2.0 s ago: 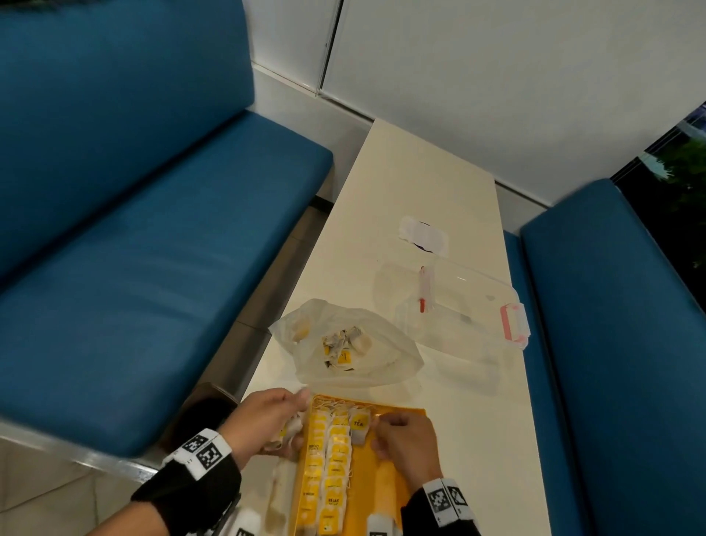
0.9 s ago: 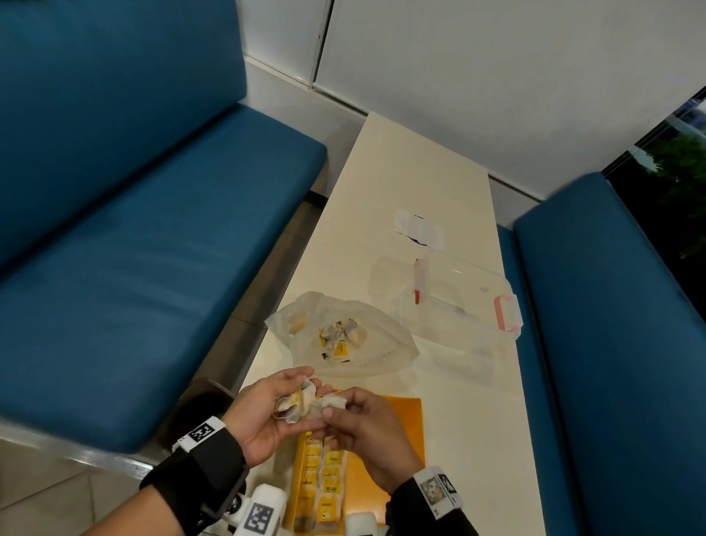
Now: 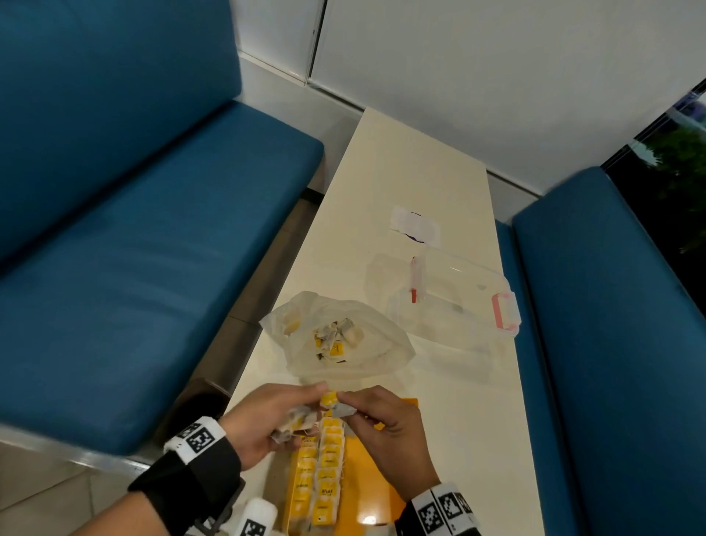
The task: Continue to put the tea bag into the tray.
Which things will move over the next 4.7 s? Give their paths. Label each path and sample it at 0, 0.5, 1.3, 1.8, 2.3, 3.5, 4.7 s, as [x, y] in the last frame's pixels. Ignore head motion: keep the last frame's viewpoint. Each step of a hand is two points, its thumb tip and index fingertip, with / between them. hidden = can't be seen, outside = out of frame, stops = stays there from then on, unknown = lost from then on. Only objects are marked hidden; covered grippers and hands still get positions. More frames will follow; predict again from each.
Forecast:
small bunch of tea bags: [296, 423] [314, 399] [323, 400] [286, 408] [283, 411] [286, 418] [282, 411]
tea bag with yellow tag: [336, 404] [347, 404] [356, 403] [362, 430] [352, 425] hidden [353, 418]
tea bag with yellow tag: hidden hidden hidden hidden hidden [314, 406] [369, 429]
left hand: [328, 387]/[331, 406] [348, 409]/[340, 405] [355, 413]/[347, 407] [317, 422]/[299, 419] [314, 430]/[297, 421] [298, 400]/[317, 394] [313, 420]/[299, 413]
right hand: [347, 410]/[340, 392] [352, 400]/[351, 388] [359, 408]/[360, 402] [369, 432]/[372, 431] [357, 435]/[359, 429] [324, 405]/[322, 402] [377, 430]/[379, 428]

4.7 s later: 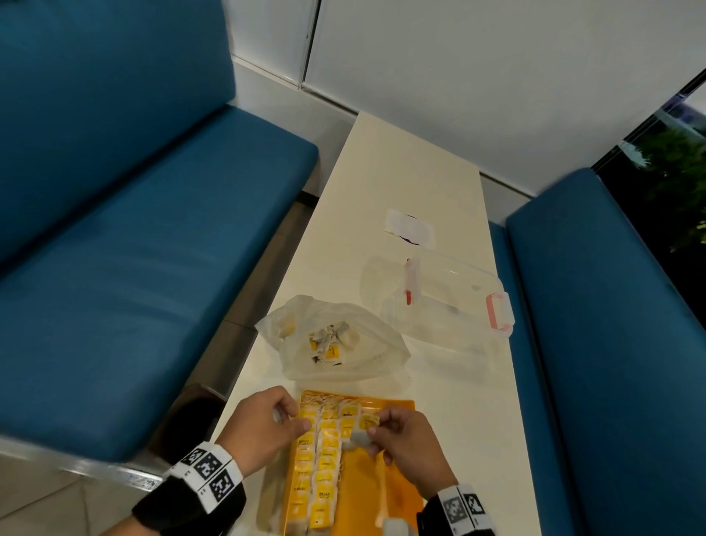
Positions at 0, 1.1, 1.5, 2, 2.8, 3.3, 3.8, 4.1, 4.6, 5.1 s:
small bunch of tea bags: [278, 414] [266, 451] [272, 431] [276, 425] [283, 397] [304, 400] [294, 413] [293, 424] hidden hidden
tea bag with yellow tag: [365, 431] [351, 437] hidden hidden [349, 429] stops
tea bag with yellow tag: hidden hidden hidden hidden [325, 395] [336, 397] [353, 445] stops
tea bag with yellow tag: hidden hidden hidden hidden hidden hidden hidden hidden [303, 405] [318, 426]
left hand: [309, 423]/[295, 416] [296, 395]/[294, 415] [276, 365]/[300, 393] [288, 367]/[313, 400] [307, 388]/[315, 387] [332, 410]/[334, 403] [320, 411]/[321, 415] [308, 387]/[318, 415] [315, 415]/[325, 396] [317, 370]/[333, 384]
right hand: [373, 433]/[375, 430] [354, 436]/[363, 425] [308, 420]/[311, 412] [280, 437]/[278, 422] [333, 397]/[334, 392] [343, 396]/[345, 394] [359, 441]/[362, 439] [354, 433]/[356, 431] [342, 419]/[347, 410] [320, 424]/[306, 397]

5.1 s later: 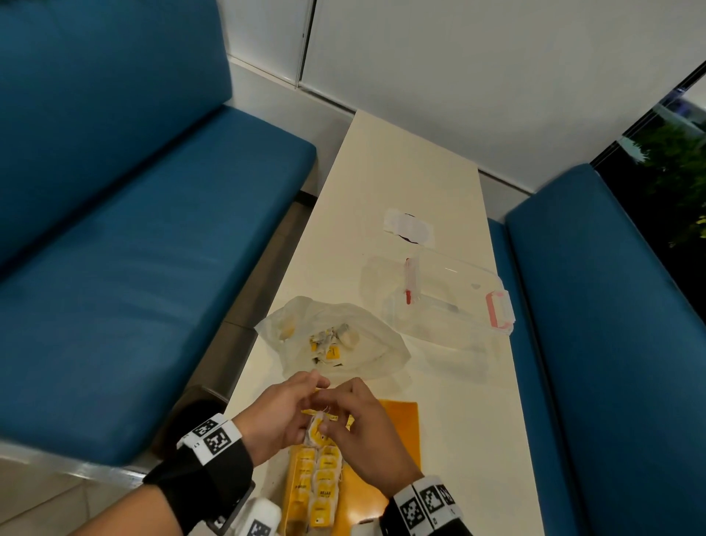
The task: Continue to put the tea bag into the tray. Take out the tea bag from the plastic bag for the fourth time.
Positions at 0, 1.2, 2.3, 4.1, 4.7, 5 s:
translucent plastic bag: [334, 341] [334, 341] [334, 341] [352, 333] [366, 334] [376, 334]
large bunch of tea bags: [330, 344] [330, 344] [330, 344] [349, 341] [363, 335] [358, 331]
tea bag with yellow tag: [319, 429] [350, 405] [352, 452] stops
left hand: [317, 372]/[334, 386] [335, 418]/[333, 414] [294, 360]/[273, 346] [343, 332]/[329, 327] [358, 335]/[365, 336] [361, 322]/[373, 318]
right hand: [322, 426]/[306, 399] [360, 402]/[361, 405] [390, 367]/[415, 357] [383, 346]/[384, 353] [396, 343]/[395, 350] [401, 336]/[400, 341]

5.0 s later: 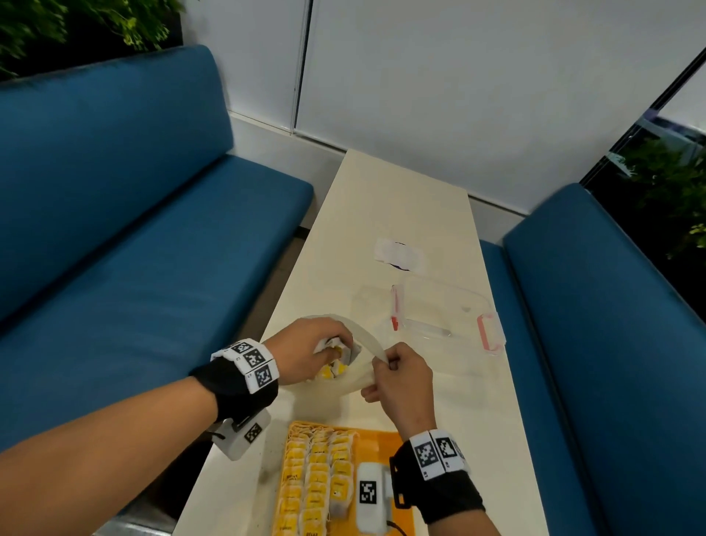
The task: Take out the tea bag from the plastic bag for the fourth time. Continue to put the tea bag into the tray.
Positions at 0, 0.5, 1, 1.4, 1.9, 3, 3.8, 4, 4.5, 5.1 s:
translucent plastic bag: [340, 358] [298, 381] stops
large bunch of tea bags: [335, 358] [325, 352] [341, 372] [323, 382] [293, 383] [269, 426] [281, 437] [285, 441] [285, 441] [289, 422]
tea bag with yellow tag: hidden hidden [335, 424] [311, 461] [324, 470] [365, 502] [343, 507] [341, 507] [339, 505] hidden
tea bag with yellow tag: hidden hidden hidden [305, 429] [284, 437] [249, 484] [260, 494] [263, 497] [263, 497] [276, 477]
left hand: [340, 350]/[352, 345] [331, 343]/[333, 325] [344, 361]/[347, 342] [321, 375]/[325, 357] [286, 375]/[291, 360] [265, 421]/[274, 401] [281, 430]/[289, 412] [284, 433]/[292, 415] [284, 433]/[293, 414] [282, 412]/[287, 394]
right hand: [381, 362]/[380, 367] [373, 379]/[390, 359] [319, 441]/[332, 395] [305, 454]/[309, 444] [320, 460]/[332, 463] [363, 508]/[364, 498] [346, 513]/[352, 506] [342, 510]/[349, 500] [342, 498]/[351, 485] [278, 472]/[291, 475]

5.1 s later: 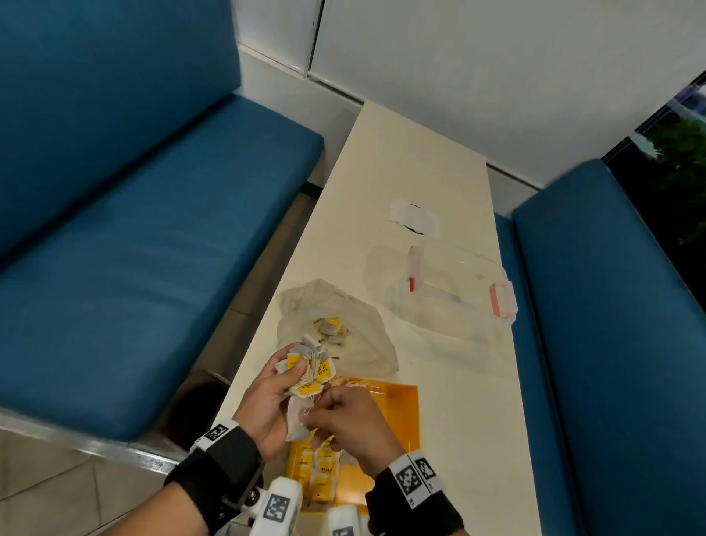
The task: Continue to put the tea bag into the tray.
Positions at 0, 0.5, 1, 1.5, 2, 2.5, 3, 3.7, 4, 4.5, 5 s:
large bunch of tea bags: [308, 369] [305, 362] [285, 361] [289, 372] [292, 369] [293, 374] [295, 381] [308, 395] stops
tea bag with yellow tag: [298, 418] [308, 424] [372, 432] [384, 438] [372, 414] [374, 429] [366, 462] [351, 452] stops
tea bag with yellow tag: hidden hidden hidden hidden hidden hidden hidden hidden hidden [326, 402] [347, 397]
left hand: [305, 359]/[308, 343] [303, 355]/[307, 335] [282, 354]/[288, 338] [286, 364]/[294, 347] [291, 360]/[297, 343] [292, 364]/[299, 347] [295, 375]/[302, 356] [308, 391]/[313, 371] [309, 393]/[314, 373] [310, 390]/[315, 372] [315, 389]/[319, 370]
right hand: [300, 413]/[312, 417] [309, 425]/[319, 414] [377, 431]/[385, 431] [385, 435]/[393, 437] [375, 412]/[369, 404] [377, 425]/[382, 423] [374, 453]/[374, 451] [355, 446]/[358, 443] [354, 463]/[359, 448] [344, 431]/[359, 420] [349, 401]/[356, 400]

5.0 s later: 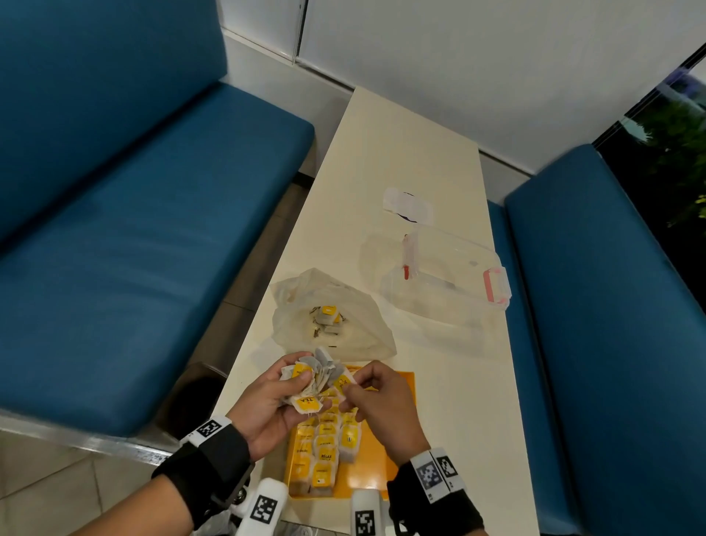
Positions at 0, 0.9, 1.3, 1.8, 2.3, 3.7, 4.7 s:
large bunch of tea bags: [310, 381] [303, 383] [303, 385] [304, 386] [304, 384] [302, 369] [302, 374]
tea bag with yellow tag: [344, 385] [372, 423] [352, 460] [352, 447] [348, 449] [348, 449] hidden
tea bag with yellow tag: hidden hidden hidden hidden [302, 408] [357, 422] [351, 457]
left hand: [312, 378]/[316, 360] [304, 381]/[307, 362] [306, 384]/[309, 365] [306, 385]/[310, 365] [306, 382]/[310, 362] [303, 368]/[306, 348] [304, 373]/[308, 353]
right hand: [347, 389]/[354, 387] [380, 422]/[376, 418] [354, 462]/[350, 456] [348, 452]/[358, 436] [340, 419]/[350, 403] [370, 425]/[371, 422] [351, 459]/[351, 449]

